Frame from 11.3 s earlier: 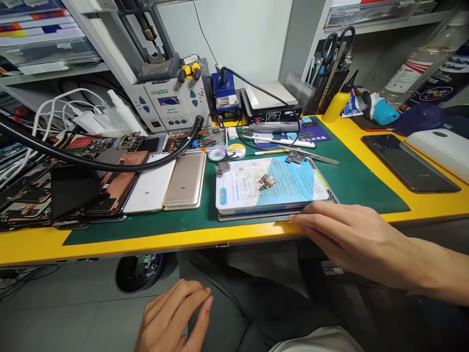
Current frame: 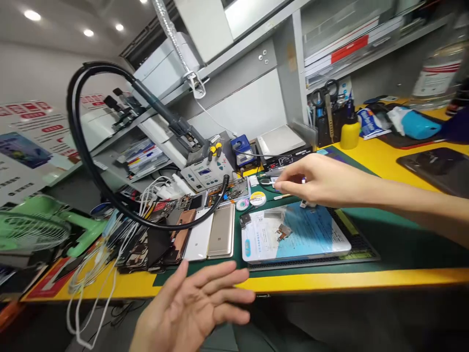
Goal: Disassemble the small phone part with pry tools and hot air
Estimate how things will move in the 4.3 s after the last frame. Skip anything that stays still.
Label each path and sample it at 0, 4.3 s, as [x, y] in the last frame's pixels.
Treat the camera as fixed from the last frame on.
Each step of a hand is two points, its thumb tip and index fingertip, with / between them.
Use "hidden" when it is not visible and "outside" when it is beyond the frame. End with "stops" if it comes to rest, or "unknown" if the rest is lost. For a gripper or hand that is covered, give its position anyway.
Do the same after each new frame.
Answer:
left hand: [192, 262]/[235, 271] [218, 329]/[212, 325]
right hand: [277, 187]/[283, 195] [202, 347]/outside

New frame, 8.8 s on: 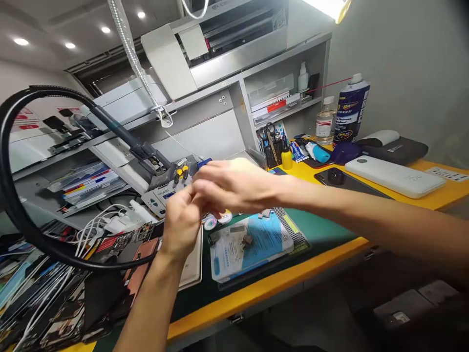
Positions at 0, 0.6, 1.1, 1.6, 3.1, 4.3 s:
metal tweezers: hidden [268, 201] hidden hidden [255, 188] [250, 192]
left hand: [206, 186]/[207, 184] [202, 188]/[200, 188] [200, 191]/[197, 189] [194, 189]/[195, 191] [212, 207]/[220, 208] [218, 201]/[222, 201]
right hand: [194, 185]/[205, 191] [277, 200]/[280, 203] [270, 194]/[268, 201] [250, 206]/[252, 210] [249, 191]/[259, 194] [247, 190]/[249, 196]

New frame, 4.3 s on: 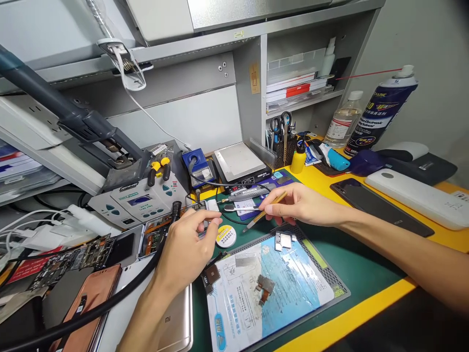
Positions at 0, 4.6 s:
metal tweezers: [266, 211] [292, 198]
right hand: [264, 210]/[262, 215] [283, 218]/[275, 213]

